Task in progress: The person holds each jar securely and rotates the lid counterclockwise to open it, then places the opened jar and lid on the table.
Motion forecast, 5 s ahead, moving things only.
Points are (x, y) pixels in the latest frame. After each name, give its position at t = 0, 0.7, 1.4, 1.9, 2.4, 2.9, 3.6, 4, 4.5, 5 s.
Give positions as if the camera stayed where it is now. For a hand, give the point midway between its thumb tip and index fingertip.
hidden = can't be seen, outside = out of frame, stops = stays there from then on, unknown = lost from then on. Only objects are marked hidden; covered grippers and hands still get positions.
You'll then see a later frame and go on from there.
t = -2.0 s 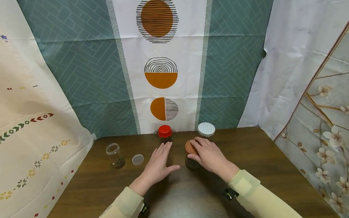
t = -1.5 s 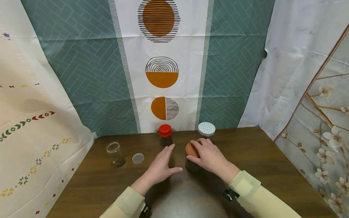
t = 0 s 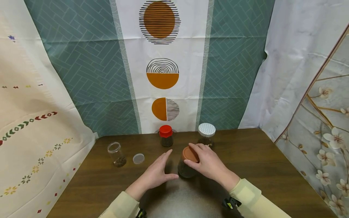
wide glass jar with dark contents: (187, 169) (179, 170) stops
orange-brown lid: (190, 155) (190, 159) (188, 160) stops
left hand: (174, 163) (176, 165) (178, 169) (178, 172) stops
right hand: (185, 152) (185, 156) (182, 158) (181, 161) stops

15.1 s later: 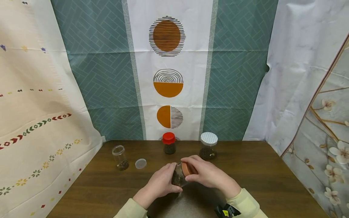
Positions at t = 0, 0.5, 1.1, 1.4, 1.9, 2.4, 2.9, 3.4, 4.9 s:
right hand: (182, 170) (182, 166) (183, 167) (182, 168) (182, 170) (182, 172) (183, 163) (183, 167) (185, 169)

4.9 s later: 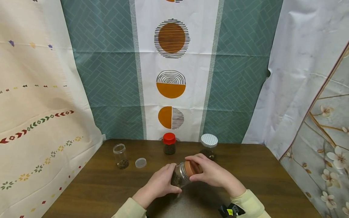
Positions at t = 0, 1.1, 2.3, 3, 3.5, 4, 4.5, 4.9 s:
wide glass jar with dark contents: (179, 176) (172, 175) (146, 173) (130, 173) (116, 173) (108, 174) (105, 173) (104, 173)
orange-brown lid: (191, 168) (194, 169) (172, 174) (156, 176) (147, 177) (141, 177) (138, 177) (137, 176)
left hand: (178, 180) (170, 178) (146, 175) (131, 176) (119, 177) (113, 177) (108, 178) (108, 177)
right hand: (186, 169) (189, 169) (168, 176) (153, 178) (145, 178) (138, 178) (135, 180) (133, 179)

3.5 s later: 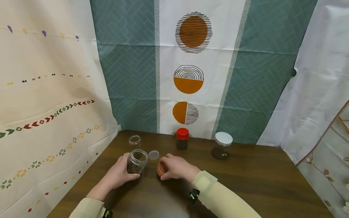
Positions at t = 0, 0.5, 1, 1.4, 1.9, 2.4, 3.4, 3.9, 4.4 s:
wide glass jar with dark contents: (137, 163) (130, 164) (126, 162) stops
orange-brown lid: (161, 170) (155, 169) (152, 169) (151, 168) (153, 168) (163, 171) stops
left hand: (134, 167) (129, 167) (124, 167) (124, 167) (122, 163) (118, 157) (146, 157) (158, 158) (168, 155)
right hand: (159, 171) (152, 170) (149, 171) (147, 171) (151, 167) (162, 162) (193, 164) (203, 164) (207, 162)

